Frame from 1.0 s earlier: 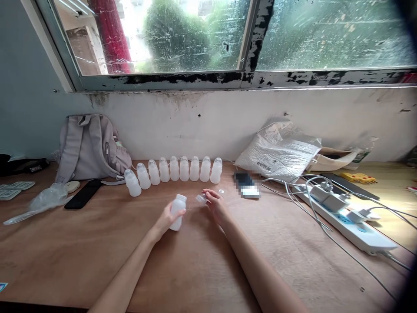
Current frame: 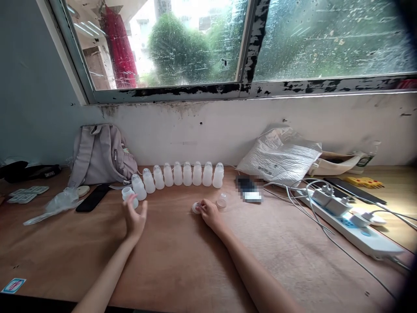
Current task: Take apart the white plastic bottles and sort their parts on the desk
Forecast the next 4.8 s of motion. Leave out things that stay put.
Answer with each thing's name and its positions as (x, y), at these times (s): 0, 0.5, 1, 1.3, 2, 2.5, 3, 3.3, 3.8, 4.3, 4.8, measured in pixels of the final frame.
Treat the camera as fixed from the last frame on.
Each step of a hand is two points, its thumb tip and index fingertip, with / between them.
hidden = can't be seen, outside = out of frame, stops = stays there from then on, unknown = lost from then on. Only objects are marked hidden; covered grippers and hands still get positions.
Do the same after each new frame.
white plastic bottle body: (139, 189) (139, 189) (139, 189) (139, 189) (139, 189) (139, 189) (144, 180) (175, 200) (187, 207) (197, 230) (197, 242)
white screw ring: (196, 208) (192, 209) (190, 207) (185, 204) (161, 199) stops
white screw ring: (136, 181) (136, 181) (136, 181) (136, 181) (136, 181) hidden hidden hidden (188, 199) (201, 211) (209, 221)
clear silicone nipple: (198, 205) (196, 208) (194, 205) (193, 201) (188, 199) stops
clear plastic bottle cap: (135, 177) (135, 177) (135, 177) (135, 177) (135, 177) (135, 177) (153, 183) (165, 187) (188, 195) (202, 203) (213, 199)
left hand: (147, 202)/(138, 194) (197, 215)/(195, 206) (194, 212)/(192, 204) (186, 208)/(185, 200) (163, 201)/(155, 196) (140, 183)/(133, 176) (146, 176)/(140, 173) (175, 194)/(172, 188) (194, 210)/(187, 204) (205, 218)/(205, 220) (202, 221)/(214, 231)
right hand: (198, 207)/(198, 208) (196, 207)/(196, 209) (195, 203)/(196, 205) (197, 197)/(196, 199) (191, 202)/(188, 197) (195, 200)/(193, 195) (200, 198)/(198, 195) (205, 194)/(202, 196) (207, 195)/(204, 197) (199, 196)/(197, 199) (214, 189)/(211, 193)

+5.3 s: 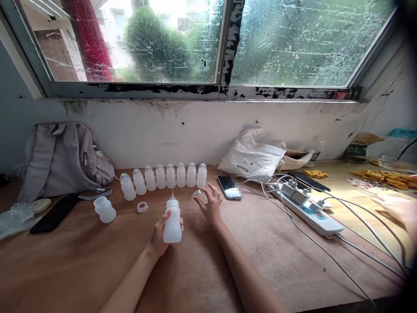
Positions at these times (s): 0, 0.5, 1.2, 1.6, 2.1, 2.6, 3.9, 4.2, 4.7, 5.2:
white plastic bottle body: (172, 225) (173, 222) (180, 236) (179, 239) (173, 239) (172, 233) (176, 233) (177, 230) stops
white screw ring: (173, 205) (170, 203) (186, 216) (185, 216) (183, 216) (180, 211) (185, 212) (183, 210) stops
clear silicone nipple: (173, 197) (169, 194) (188, 208) (188, 208) (186, 208) (183, 202) (188, 205) (185, 202) (184, 200) (183, 199)
left hand: (171, 211)/(182, 210) (172, 210)/(179, 209) (189, 225)/(189, 225) (186, 225)/(188, 226) (175, 217)/(190, 228) (173, 214)/(187, 219) (177, 215)/(189, 220) (181, 216)/(186, 219) stops
right hand: (196, 197)/(199, 190) (197, 199)/(200, 191) (178, 207)/(179, 213) (178, 210)/(180, 214) (178, 212)/(177, 212) (184, 209)/(181, 210) (189, 201)/(185, 203) (186, 203)/(182, 203) (182, 208)/(180, 213) (185, 204)/(182, 200)

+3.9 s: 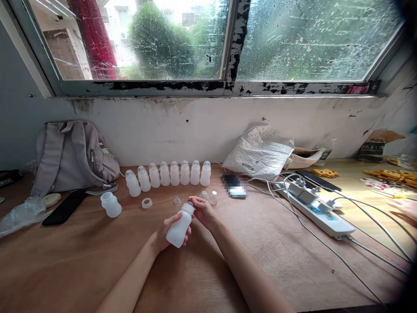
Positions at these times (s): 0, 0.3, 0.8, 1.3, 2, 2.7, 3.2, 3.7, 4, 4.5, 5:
white plastic bottle body: (179, 229) (180, 226) (181, 225) (180, 225) (181, 227) (136, 191) (122, 195) stops
white screw ring: (188, 209) (186, 207) (186, 206) (185, 205) (188, 207) (191, 203) (190, 203) (190, 204) (188, 205) (181, 212) (176, 212)
clear silicone nipple: (192, 202) (189, 199) (188, 197) (186, 196) (190, 198) (191, 199) (190, 199) (190, 200) (189, 201) (183, 209) (179, 210)
left hand: (181, 212)/(193, 217) (184, 212)/(190, 216) (188, 214)/(190, 215) (185, 212)/(190, 216) (186, 214)/(191, 216) (142, 190)/(136, 181) (129, 192)/(119, 186) (128, 194)/(121, 187) (130, 190)/(119, 177) (184, 216)/(183, 205) (176, 217)/(179, 206)
right hand: (192, 199)/(189, 200) (190, 199)/(185, 200) (186, 205)/(183, 210) (189, 201)/(186, 197) (189, 201)/(187, 196) (193, 198)/(192, 196) (193, 198)/(191, 196) (193, 199)/(191, 197) (192, 199)/(190, 198) (180, 209)/(184, 207) (180, 215)/(181, 210)

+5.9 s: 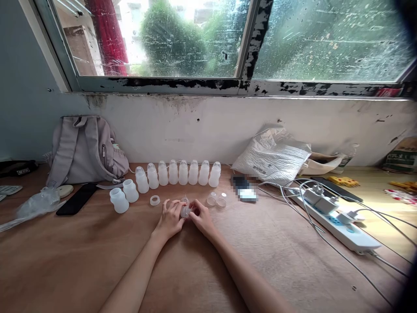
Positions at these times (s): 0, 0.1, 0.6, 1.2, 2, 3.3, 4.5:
white plastic bottle body: (142, 182) (142, 182) (142, 182) (142, 182) (142, 182) (170, 206) (187, 227)
white screw ring: (185, 212) (180, 209) (164, 199) stops
white screw ring: (140, 173) (140, 173) (140, 173) (140, 173) (140, 173) hidden (194, 209)
clear silicone nipple: (188, 210) (189, 209) (194, 202) (190, 201) stops
clear plastic bottle cap: (139, 170) (139, 170) (139, 170) (139, 170) (139, 170) hidden (195, 203)
left hand: (185, 216)/(187, 205) (182, 212)/(182, 202) (166, 202)/(163, 196) (169, 203)/(163, 194) (168, 203)/(161, 193) (174, 196)/(173, 187) (192, 216)/(199, 222)
right hand: (192, 213)/(191, 211) (194, 211)/(193, 208) (198, 203)/(194, 198) (194, 202)/(191, 196) (194, 200)/(191, 196) (196, 201)/(194, 197) (194, 196)/(192, 201)

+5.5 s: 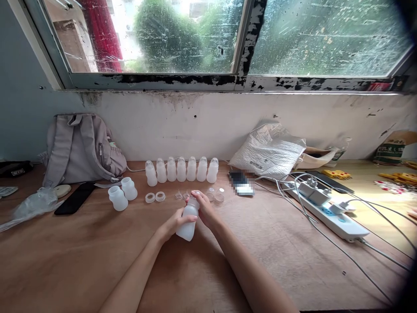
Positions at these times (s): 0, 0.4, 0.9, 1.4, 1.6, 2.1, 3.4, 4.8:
white plastic bottle body: (188, 223) (185, 222) (186, 223) (183, 218) (180, 214) (181, 214) (176, 216) (143, 178)
white screw ring: (193, 206) (193, 203) (195, 205) (188, 200) (184, 197) (183, 196) (183, 195) (189, 202)
clear silicone nipple: hidden hidden hidden (191, 192) (185, 189) (184, 188) (186, 186) (189, 197)
clear plastic bottle cap: (194, 200) (195, 197) (198, 196) (196, 193) (193, 191) (201, 195) hidden (204, 193)
left hand: (197, 216)/(196, 216) (189, 211)/(195, 219) (190, 213)/(200, 216) (186, 207)/(194, 207) (183, 203)/(192, 203) (184, 203)/(191, 201) (177, 203)/(189, 205) (147, 179)/(140, 169)
right hand: (193, 191)/(192, 196) (195, 190)/(192, 195) (200, 188)/(199, 188) (199, 190)/(197, 188) (198, 192)/(198, 185) (202, 194)/(199, 188) (198, 190)/(193, 190) (194, 195)/(191, 195)

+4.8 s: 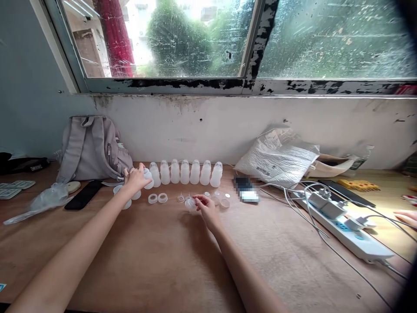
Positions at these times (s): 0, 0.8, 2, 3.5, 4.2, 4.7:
white screw ring: (191, 205) (188, 212) (180, 204) (170, 199) stops
left hand: (151, 179)/(145, 170) (151, 176)/(145, 166) (181, 207)/(179, 200) (174, 203)/(173, 193) stops
right hand: (195, 198)/(192, 198) (187, 210)/(187, 207) (187, 202)/(191, 202) (199, 198)/(196, 196) (197, 198)/(196, 194) (193, 204)/(192, 208)

